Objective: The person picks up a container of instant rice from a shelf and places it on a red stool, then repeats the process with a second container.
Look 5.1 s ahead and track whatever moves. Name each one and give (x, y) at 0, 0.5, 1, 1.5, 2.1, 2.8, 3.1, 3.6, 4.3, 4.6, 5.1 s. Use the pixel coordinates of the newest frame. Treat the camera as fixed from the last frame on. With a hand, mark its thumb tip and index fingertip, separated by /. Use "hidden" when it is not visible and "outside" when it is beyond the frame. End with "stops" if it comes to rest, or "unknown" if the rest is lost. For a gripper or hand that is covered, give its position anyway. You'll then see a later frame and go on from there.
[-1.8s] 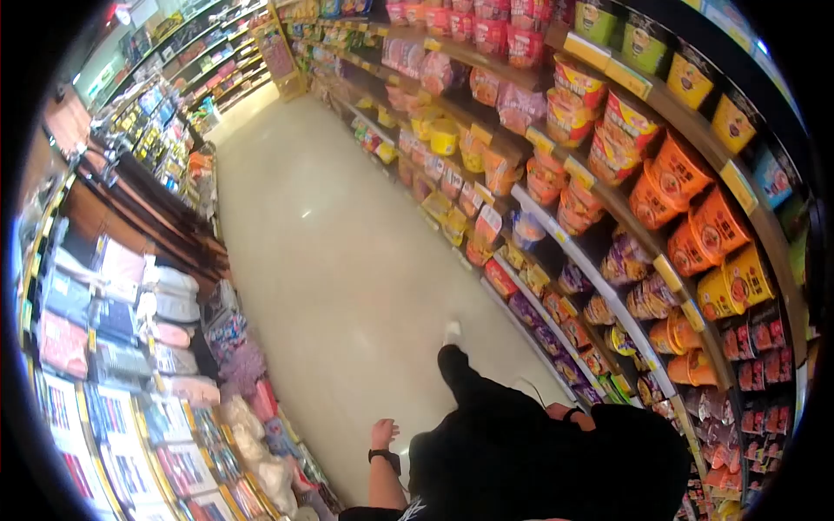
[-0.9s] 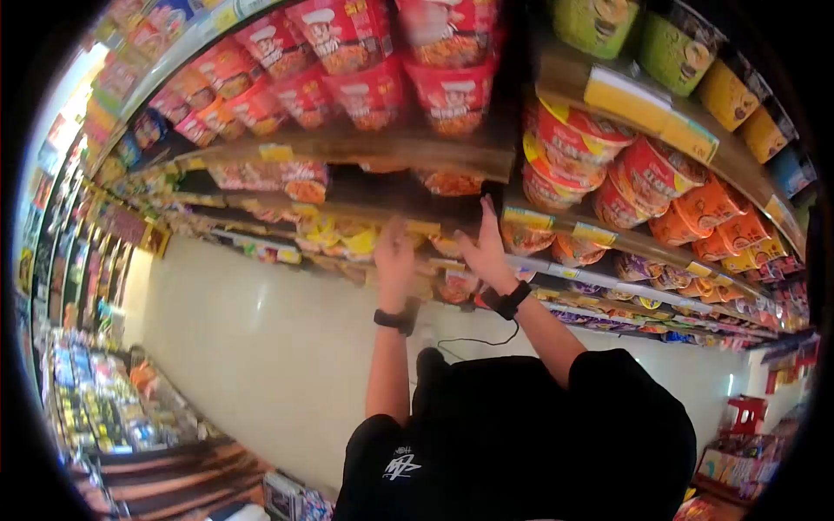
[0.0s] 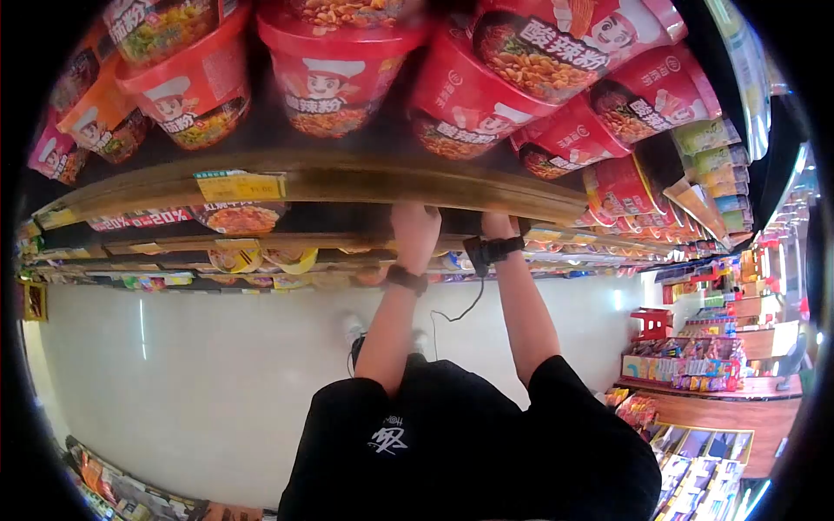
red instant rice container: (457, 206) (447, 214) (488, 303) (590, 362) (625, 367) (658, 347) (679, 338) (686, 321) (691, 320) (686, 320) (680, 321)
left hand: (431, 200)/(422, 191) (400, 192)/(389, 182) (447, 306)/(434, 291) (582, 355)/(573, 348) (628, 352)/(624, 350) (667, 332)/(664, 331) (686, 325)/(683, 323) (693, 310)/(691, 309) (699, 310)/(697, 310) (694, 310)/(691, 310) (684, 313)/(682, 314)
right hand: (495, 184)/(488, 178) (500, 200)/(494, 188) (539, 335)/(534, 306) (612, 389)/(613, 374) (639, 387)/(638, 382) (669, 363)/(668, 361) (690, 351)/(689, 350) (697, 331)/(695, 330) (699, 329)/(698, 329) (693, 328)/(692, 329) (691, 324)/(689, 326)

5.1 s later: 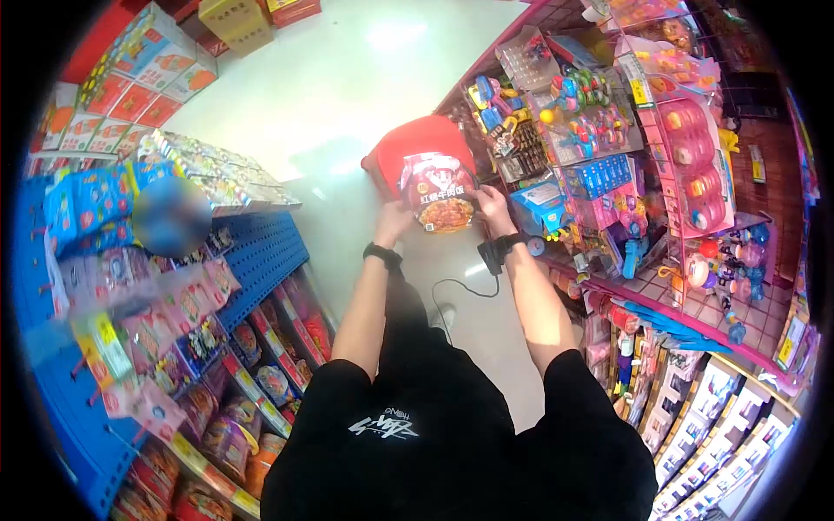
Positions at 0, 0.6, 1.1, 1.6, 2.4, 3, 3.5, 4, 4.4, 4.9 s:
red instant rice container: (438, 193) (434, 183) (426, 172) stops
left hand: (410, 212)/(409, 203) (415, 209)/(406, 198) (398, 346)/(392, 343) (504, 365)/(498, 360) (548, 468)/(547, 464) (545, 476)/(545, 471) (555, 488)/(554, 486) (552, 502)/(550, 499) (546, 516)/(545, 513) outside
right hand: (471, 196)/(472, 181) (473, 199)/(478, 186) (516, 395)/(512, 390) (499, 474)/(496, 469) (466, 484)/(464, 481) (487, 507)/(485, 504) (494, 517)/(491, 515) outside outside outside

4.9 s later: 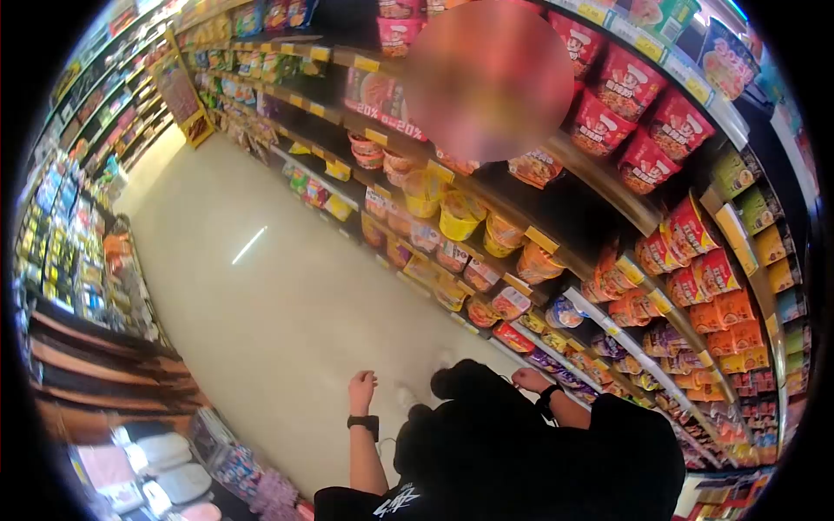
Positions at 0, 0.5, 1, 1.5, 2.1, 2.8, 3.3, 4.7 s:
red instant rice container: (465, 141) (465, 141) (461, 143) (464, 158) (564, 371) (606, 459) (658, 485) (708, 513)
left hand: (369, 373)/(372, 373) (398, 196)/(399, 192) (437, 132)/(436, 119) (437, 132)/(442, 123) (552, 334)/(571, 323) (614, 436)/(620, 430) (672, 463)/(672, 458) (722, 499)/(722, 497)
right hand: (511, 378)/(512, 380) (497, 211)/(500, 199) (481, 158)/(492, 157) (484, 181)/(496, 180) (554, 413)/(571, 417) (600, 486)/(604, 491) (655, 506)/(656, 507) outside

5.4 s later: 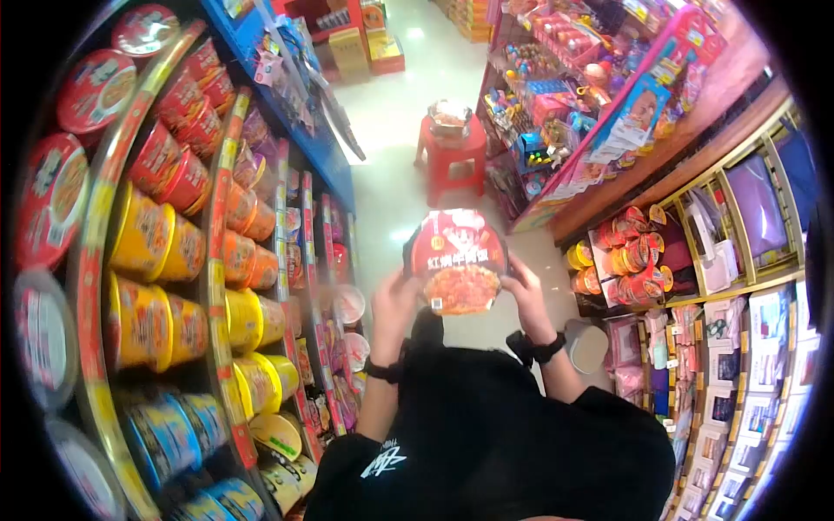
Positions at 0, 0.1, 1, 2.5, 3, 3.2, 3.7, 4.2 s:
red instant rice container: (457, 262) (452, 228) (454, 113) (452, 109) (452, 109) hidden hidden hidden
left hand: (416, 278)/(409, 262) (403, 237)/(400, 227) (427, 92)/(430, 98) (391, 168)/(395, 166) (514, 222)/(510, 224) (528, 248)/(523, 247) (589, 329)/(583, 326) (614, 439)/(610, 435)
right hand: (503, 281)/(506, 255) (495, 238)/(498, 216) (475, 95)/(480, 98) (491, 253)/(487, 258) (446, 344)/(441, 344) (462, 369)/(457, 368) (471, 418)/(466, 413) (479, 448)/(474, 446)

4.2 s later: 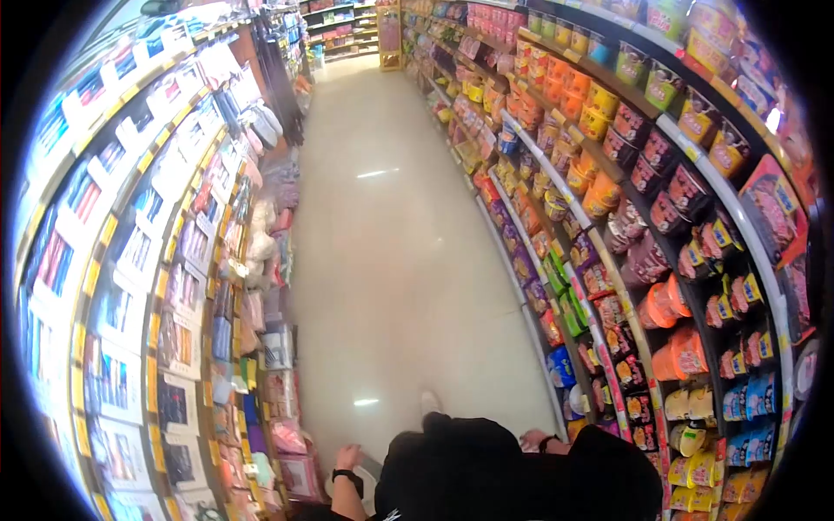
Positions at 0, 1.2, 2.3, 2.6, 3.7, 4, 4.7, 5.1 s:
orange instant rice container: hidden (503, 65) (503, 65) (503, 65) (492, 61) (483, 56) (457, 86) (468, 113)
left hand: (356, 445)/(359, 448) (334, 214)/(335, 221) (404, 101)/(405, 105) (449, 78)/(451, 80) (491, 59)/(494, 60) (478, 54)/(481, 58) (464, 84)/(466, 88) (477, 111)/(480, 115)
right hand: (520, 445)/(521, 443) (440, 257)/(441, 262) (461, 115)/(461, 118) (485, 78)/(487, 78) (502, 65)/(504, 67) (481, 62)/(484, 64) (441, 92)/(444, 97) (447, 117)/(448, 123)

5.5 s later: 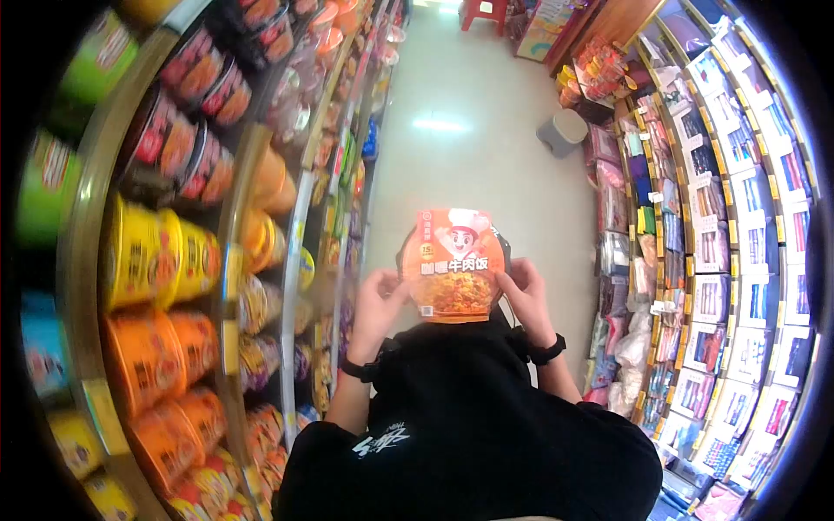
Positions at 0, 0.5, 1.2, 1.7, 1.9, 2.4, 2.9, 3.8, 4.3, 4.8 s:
orange instant rice container: (455, 266) (483, 91) outside outside outside outside outside outside stops
left hand: (408, 285)/(400, 281) (450, 88)/(445, 91) outside outside outside outside outside outside outside outside
right hand: (498, 274)/(500, 269) (509, 103)/(516, 107) outside outside outside outside outside outside outside outside/(482, 4)

